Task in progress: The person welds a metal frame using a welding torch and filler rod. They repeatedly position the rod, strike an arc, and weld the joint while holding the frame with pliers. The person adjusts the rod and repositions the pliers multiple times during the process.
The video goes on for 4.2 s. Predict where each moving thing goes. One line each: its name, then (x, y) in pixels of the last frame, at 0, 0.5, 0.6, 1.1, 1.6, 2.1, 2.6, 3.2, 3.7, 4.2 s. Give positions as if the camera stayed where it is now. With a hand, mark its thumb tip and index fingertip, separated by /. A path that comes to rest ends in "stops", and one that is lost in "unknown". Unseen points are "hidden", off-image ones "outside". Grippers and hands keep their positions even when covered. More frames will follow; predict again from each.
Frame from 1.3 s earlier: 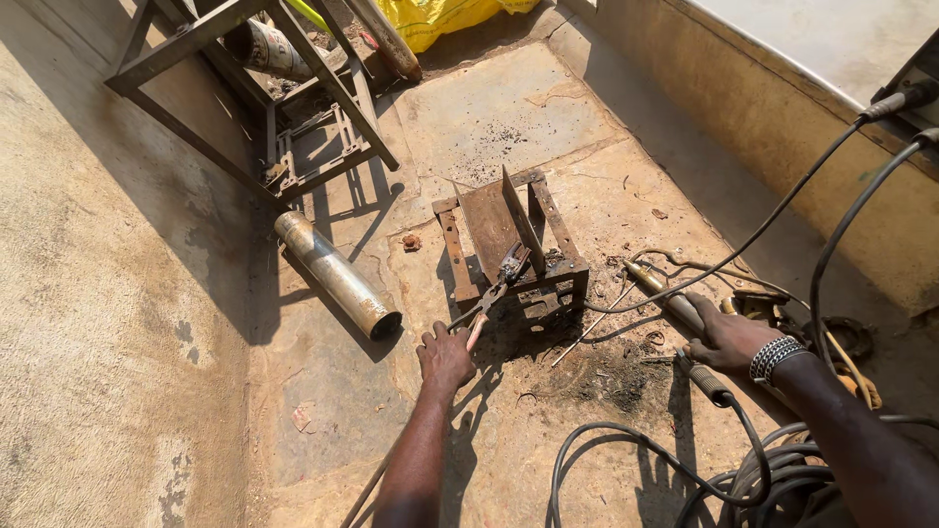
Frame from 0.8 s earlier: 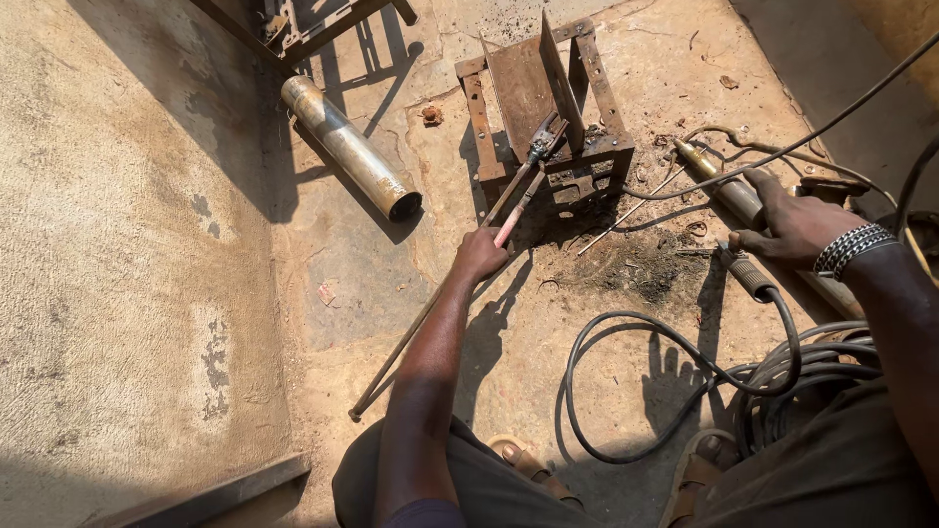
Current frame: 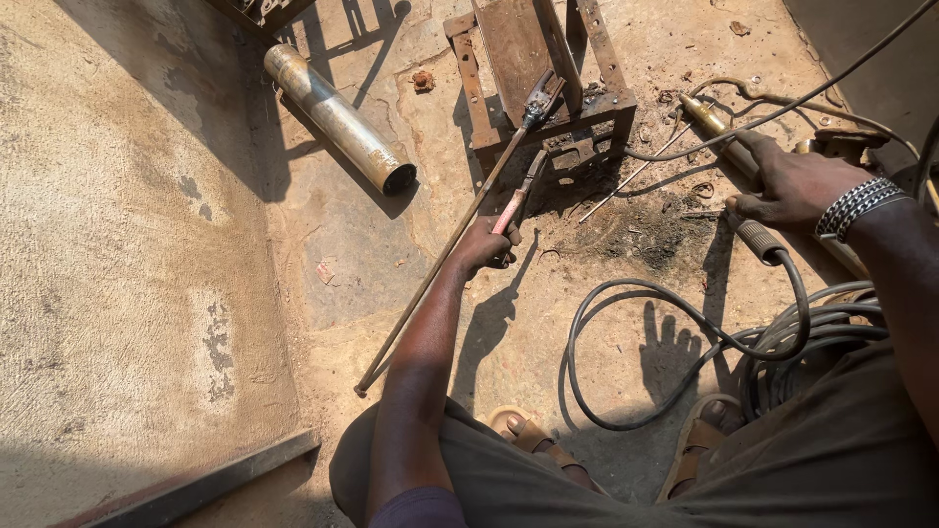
pliers with a pink handle: (519, 198) (544, 192) (563, 192) (643, 168) (669, 162) (651, 168) (641, 169) (607, 158) (548, 158) (532, 155)
long metal rod with a forked end: (458, 241) (458, 241) (458, 241) (458, 241) (460, 234) (476, 240) (483, 246) (486, 247) stops
left hand: (506, 247)/(514, 240) (547, 247)/(550, 237) (564, 251)/(565, 233) (510, 245)/(488, 226) (453, 267)/(442, 255) (474, 272)/(466, 263) (484, 266)/(481, 261) (489, 269)/(480, 253) (490, 273)/(483, 255) (490, 279)/(488, 255)
right hand: (734, 205)/(749, 140) (597, 241)/(611, 221) (581, 232)/(585, 232) (623, 201)/(621, 202) (655, 193)/(646, 200) (641, 201)/(635, 204) (636, 204)/(633, 208) (605, 174)/(601, 183) (541, 181)/(520, 170) (521, 178)/(508, 156)

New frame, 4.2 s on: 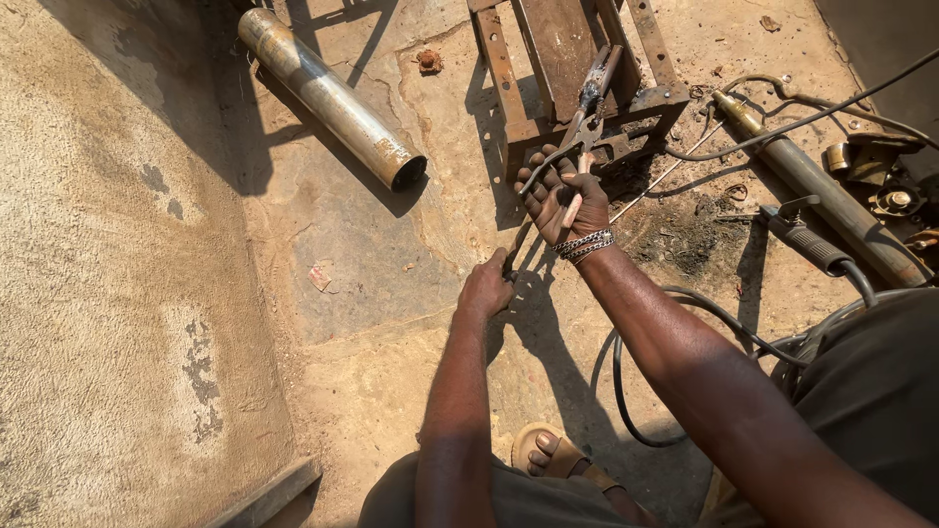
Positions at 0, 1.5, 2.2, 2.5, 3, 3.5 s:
pliers with a pink handle: (578, 150) (554, 150) (597, 179) (613, 278) (615, 303) (725, 267)
left hand: (509, 282)/(505, 256) (501, 286)/(501, 273) (517, 276)/(505, 253) (521, 263)/(498, 245) (565, 287)/(552, 275) (731, 239)/(716, 255)
right hand: (566, 175)/(547, 151) (517, 174)/(508, 144) (577, 218)/(586, 201) (600, 270)/(597, 267) (603, 291)/(586, 288) (721, 224)/(700, 264)

